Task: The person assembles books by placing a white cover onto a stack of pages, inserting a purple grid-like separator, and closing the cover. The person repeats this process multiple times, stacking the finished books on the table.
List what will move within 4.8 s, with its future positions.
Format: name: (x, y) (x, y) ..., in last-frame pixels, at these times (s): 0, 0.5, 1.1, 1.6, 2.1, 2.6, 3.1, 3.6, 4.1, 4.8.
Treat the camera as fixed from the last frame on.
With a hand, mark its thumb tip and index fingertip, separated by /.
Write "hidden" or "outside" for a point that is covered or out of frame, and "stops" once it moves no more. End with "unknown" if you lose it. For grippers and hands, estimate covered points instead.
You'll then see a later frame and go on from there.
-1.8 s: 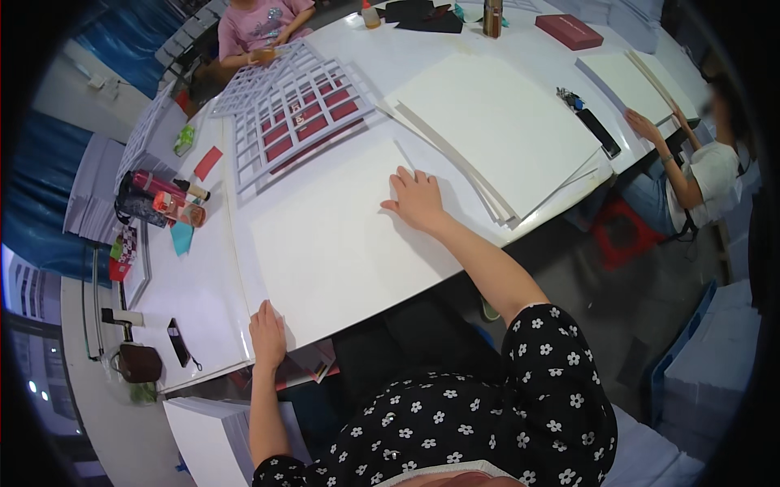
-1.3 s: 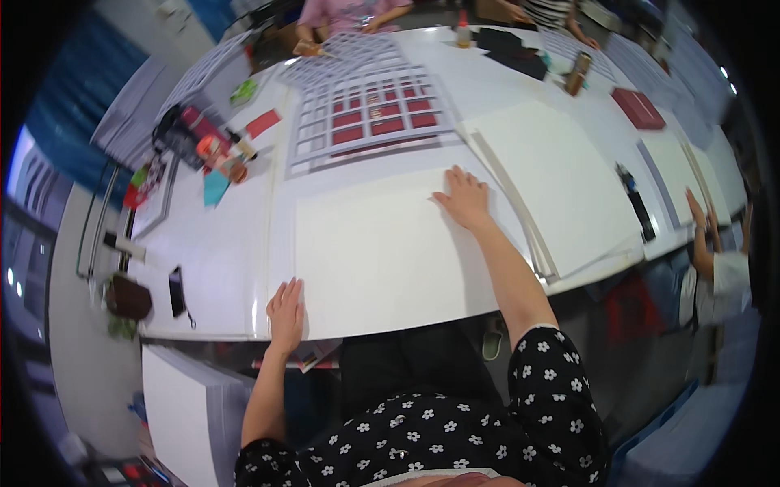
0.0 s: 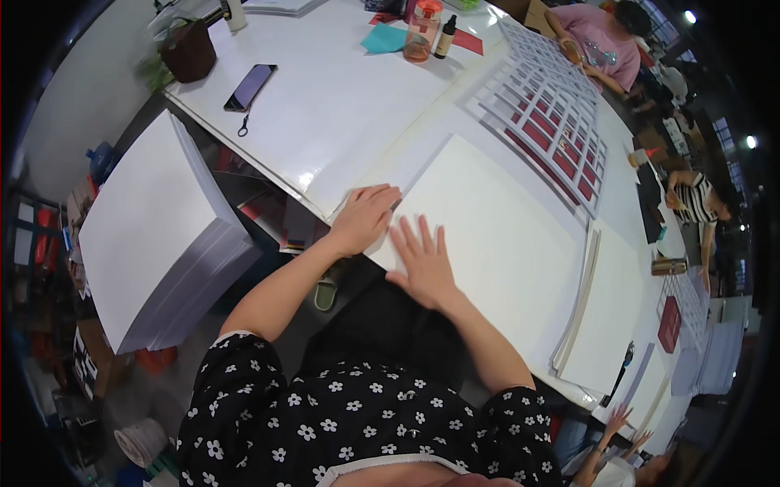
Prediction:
purple grid separator: (551, 131) (551, 131) (551, 131) (551, 126) (546, 195) (491, 235) (494, 252) (492, 252) (492, 251) (500, 250)
left hand: (388, 214)/(399, 193) (387, 195)/(392, 177) (392, 198)/(392, 179) (393, 203)/(390, 183) (389, 197)/(392, 179) (381, 190)/(385, 175) (363, 244)/(362, 215) (359, 252)/(353, 233) (359, 246)/(352, 229) (363, 224)/(368, 212)
right hand: (388, 274)/(397, 228) (478, 335)/(500, 304) (545, 192)/(567, 159) (538, 171)/(546, 126) (524, 278)/(546, 218) (456, 318)/(472, 267) (515, 353)/(553, 340) (509, 360)/(525, 354) (510, 360)/(527, 355) (570, 372)/(571, 373)

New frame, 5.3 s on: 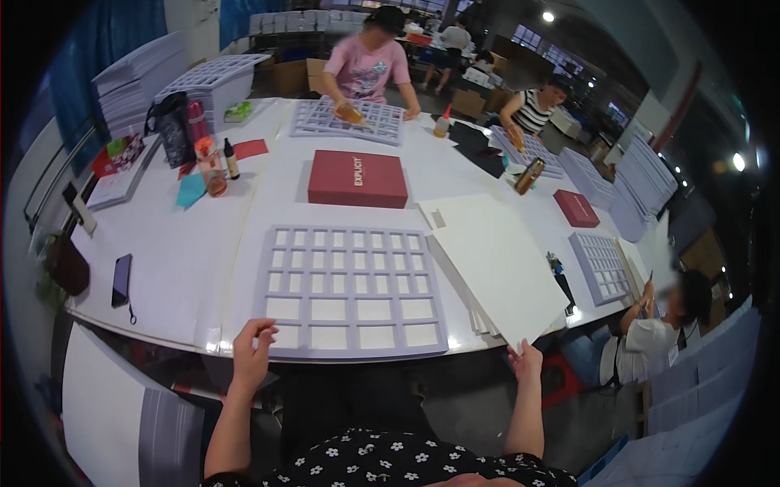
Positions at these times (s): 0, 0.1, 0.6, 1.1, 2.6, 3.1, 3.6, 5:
large white cover sheet: (502, 262) (502, 258) (365, 253) (351, 270) (351, 282) (347, 283) (345, 289) (356, 295)
left hand: (269, 328)/(273, 323) (279, 325)/(284, 321) (222, 289)/(252, 285) (260, 310)/(255, 289) (264, 308)/(258, 286) (267, 307)/(261, 288) (270, 312)/(260, 285) (253, 310)/(255, 291)
right hand: (525, 340)/(523, 341) (524, 332)/(523, 332) (467, 324)/(463, 310) (451, 331)/(455, 312) (427, 357)/(437, 329) (405, 377)/(403, 348) (408, 374)/(405, 347) (412, 359)/(427, 332)

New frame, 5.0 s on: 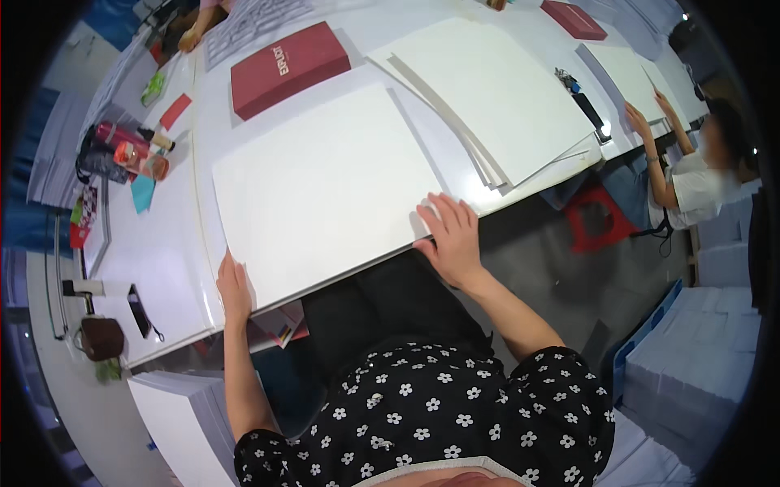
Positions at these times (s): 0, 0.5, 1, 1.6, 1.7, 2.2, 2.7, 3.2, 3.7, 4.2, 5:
purple grid separator: (256, 22) (256, 22) (256, 22) (256, 22) (256, 22) (256, 22) (256, 22) (256, 22) (256, 22) (256, 72) (268, 215)
left hand: (237, 264)/(231, 244) (237, 265)/(225, 246) (241, 266)/(231, 244) (251, 262)/(241, 241) (251, 261)/(241, 241) (252, 261)/(238, 242) (228, 185)/(223, 182) (231, 170)/(233, 171) (230, 173)/(231, 174) (229, 174)/(230, 175) (227, 251)/(230, 241)
right hand: (416, 246)/(421, 209) (387, 146)/(396, 135) (370, 106)/(381, 99) (274, 164)/(274, 136) (254, 175)/(250, 150) (251, 196)/(238, 181) unknown

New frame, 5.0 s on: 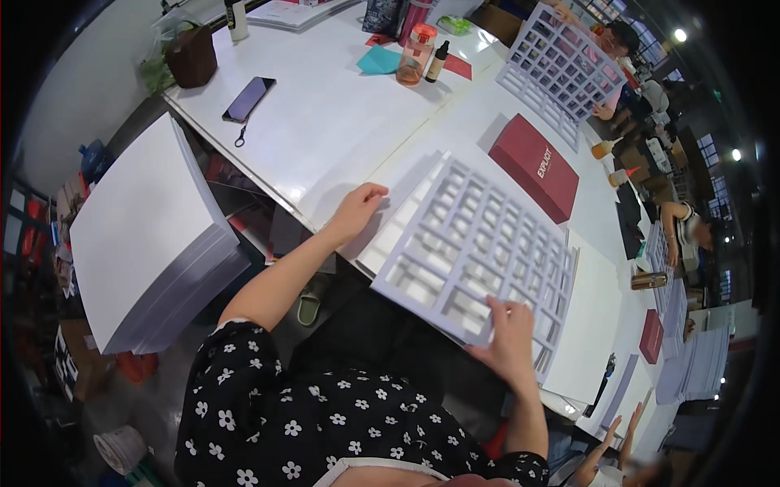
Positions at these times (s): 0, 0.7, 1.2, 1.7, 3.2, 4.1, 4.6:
purple grid separator: (485, 258) (464, 257) (471, 261) (473, 261) (491, 268) stops
left hand: (377, 194)/(383, 191) (358, 264)/(349, 231) (347, 257)/(346, 240) (343, 255)/(340, 238) (377, 258)/(386, 250) (394, 268)/(402, 262) (386, 272)/(394, 266)
right hand: (473, 342)/(493, 295) (497, 334)/(527, 314) (506, 365)/(512, 354) (510, 365)/(512, 354) (545, 375)/(549, 377) (557, 376)/(557, 380) (542, 372)/(546, 372)

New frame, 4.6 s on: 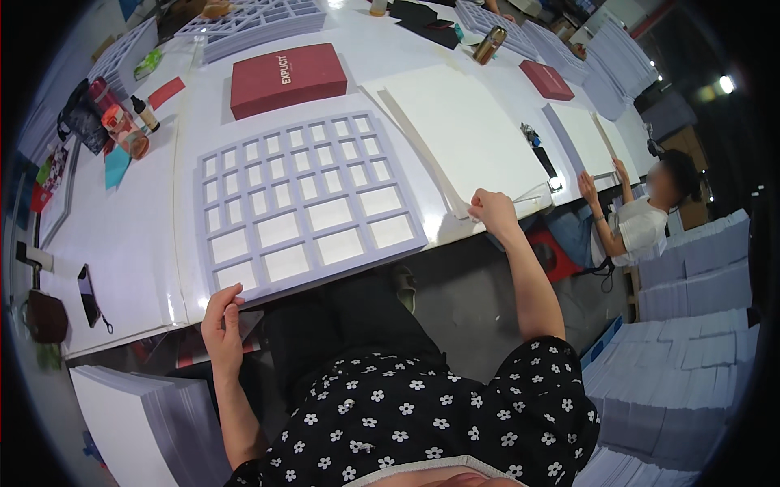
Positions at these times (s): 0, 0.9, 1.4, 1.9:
large white cover sheet: (466, 131) (478, 148) (353, 141) (285, 185)
left hand: (234, 301)/(238, 288) (250, 291)/(254, 276) (169, 271)/(205, 244) (194, 276)/(179, 250)
right hand: (473, 208)/(477, 205) (521, 228)/(518, 228) (476, 206)/(467, 205) (424, 216)/(423, 193)

